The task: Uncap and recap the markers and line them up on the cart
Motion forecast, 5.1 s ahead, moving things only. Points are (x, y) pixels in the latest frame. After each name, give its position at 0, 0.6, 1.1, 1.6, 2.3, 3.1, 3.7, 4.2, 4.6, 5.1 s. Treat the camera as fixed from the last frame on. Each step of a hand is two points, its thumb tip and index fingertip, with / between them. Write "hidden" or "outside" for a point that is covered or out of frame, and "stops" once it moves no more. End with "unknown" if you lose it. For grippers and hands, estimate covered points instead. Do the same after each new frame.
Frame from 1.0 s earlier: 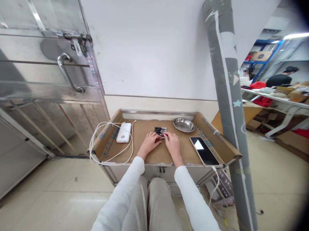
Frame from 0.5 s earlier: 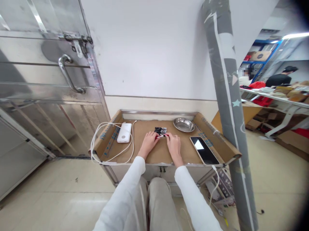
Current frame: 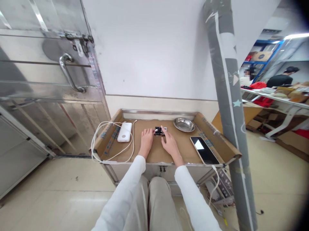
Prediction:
black marker: (159, 134) (159, 134) (160, 134) (160, 135) (160, 135) (161, 134) (150, 131) (148, 133) stops
left hand: (154, 133)/(153, 132) (148, 132)/(149, 132) (157, 136)/(158, 136) (159, 137)/(160, 138) (159, 137)/(160, 137) (161, 137)/(160, 137) (153, 132)/(152, 131) (149, 134)/(150, 133) (158, 134)/(158, 133) (160, 135)/(160, 135)
right hand: (164, 138)/(161, 129) (167, 138)/(165, 136) (165, 137)/(164, 137) (164, 137)/(163, 137) (163, 137)/(161, 136) (169, 135)/(168, 135) (164, 138)/(161, 128) (164, 137)/(160, 132) (167, 137)/(165, 134) (166, 135)/(165, 136)

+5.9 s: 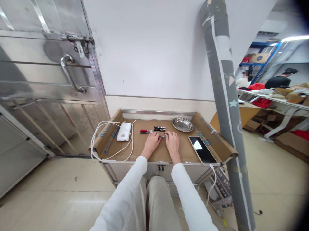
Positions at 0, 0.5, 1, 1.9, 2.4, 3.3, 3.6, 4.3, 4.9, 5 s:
black marker: (160, 134) (155, 132) (147, 135) stops
black marker: (160, 130) (160, 130) (160, 130) (160, 130) (161, 131) (160, 132) (155, 131) (146, 136) stops
left hand: (160, 138)/(160, 137) (157, 134)/(158, 133) (148, 135)/(149, 134) (158, 133)/(159, 133) (159, 133)/(162, 131) (158, 134)/(158, 133) (156, 134)/(157, 132) (148, 137)/(150, 134) (155, 137)/(156, 137) (156, 137)/(158, 137)
right hand: (167, 134)/(166, 134) (163, 137)/(159, 130) (162, 135)/(159, 131) (166, 134)/(165, 133) (165, 134)/(163, 135) (166, 133)/(164, 132) (162, 136)/(158, 128) (163, 134)/(161, 128) (164, 134)/(164, 133) (163, 135)/(163, 134)

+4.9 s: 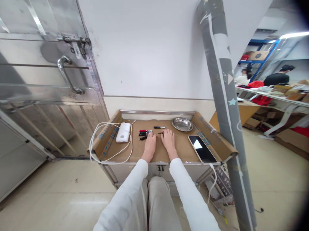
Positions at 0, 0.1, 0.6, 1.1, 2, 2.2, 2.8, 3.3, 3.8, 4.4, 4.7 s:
black marker: (159, 128) (159, 128) (159, 128) (159, 128) (163, 135) (159, 131) (149, 133) (145, 138) stops
left hand: (154, 138)/(156, 138) (155, 137)/(158, 138) (156, 135)/(158, 135) (158, 135)/(160, 135) (163, 136)/(163, 135) (158, 134)/(158, 133) (151, 136)/(151, 134) (148, 138)/(148, 135) (156, 139)/(158, 137) (160, 140)/(163, 137) (160, 140)/(163, 138)
right hand: (164, 134)/(163, 133) (163, 135)/(163, 134) (165, 135)/(165, 135) (164, 135)/(163, 135) (170, 132)/(168, 131) (168, 132)/(166, 131) (163, 137)/(164, 125) (165, 138)/(164, 130) (164, 139)/(162, 135) stops

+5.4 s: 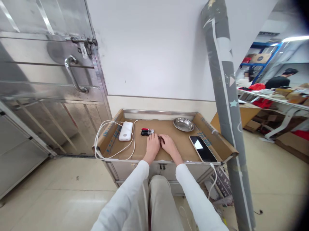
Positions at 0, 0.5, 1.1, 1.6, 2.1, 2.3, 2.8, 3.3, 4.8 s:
black marker: (154, 137) (161, 130) (158, 128) (162, 130) stops
left hand: (157, 138)/(157, 137) (162, 130)/(160, 128) (157, 127)/(156, 126) (159, 131)/(160, 131) (157, 133)/(159, 133) (156, 133)/(157, 132) (159, 133)/(161, 132) (160, 131)/(161, 131) (151, 135)/(150, 133)
right hand: (163, 140)/(158, 137) (166, 133)/(163, 132) (166, 133)/(163, 134) (166, 134)/(162, 134) (166, 134)/(163, 133) (167, 133)/(163, 133) (167, 132)/(163, 131) (167, 131)/(165, 127) (165, 136)/(160, 132)

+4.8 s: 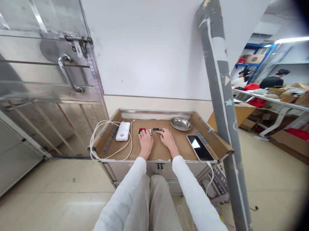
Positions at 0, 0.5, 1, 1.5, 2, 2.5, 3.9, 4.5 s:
black marker: (145, 134) (156, 133) (156, 132) (157, 132) stops
left hand: (149, 135)/(148, 133) (159, 136)/(159, 134) (156, 132)/(156, 130) (157, 132)/(157, 129) (158, 132)/(160, 128) (159, 133)/(160, 129) (159, 135)/(160, 134) (158, 132)/(159, 132)

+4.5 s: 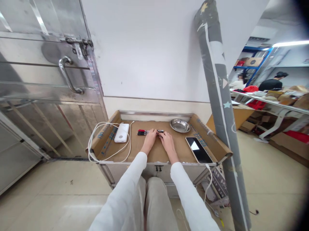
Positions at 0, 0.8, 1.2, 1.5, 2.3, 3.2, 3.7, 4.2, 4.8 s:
black marker: (143, 135) (143, 135) (143, 135) (143, 135) (144, 135) (155, 135) stops
left hand: (156, 134)/(158, 134) (157, 136)/(159, 136) (155, 135)/(156, 136) (155, 134)/(156, 135) (145, 136)/(145, 134) (158, 137)/(157, 135) (156, 134)/(156, 131) (153, 132)/(153, 129) (154, 134)/(155, 130)

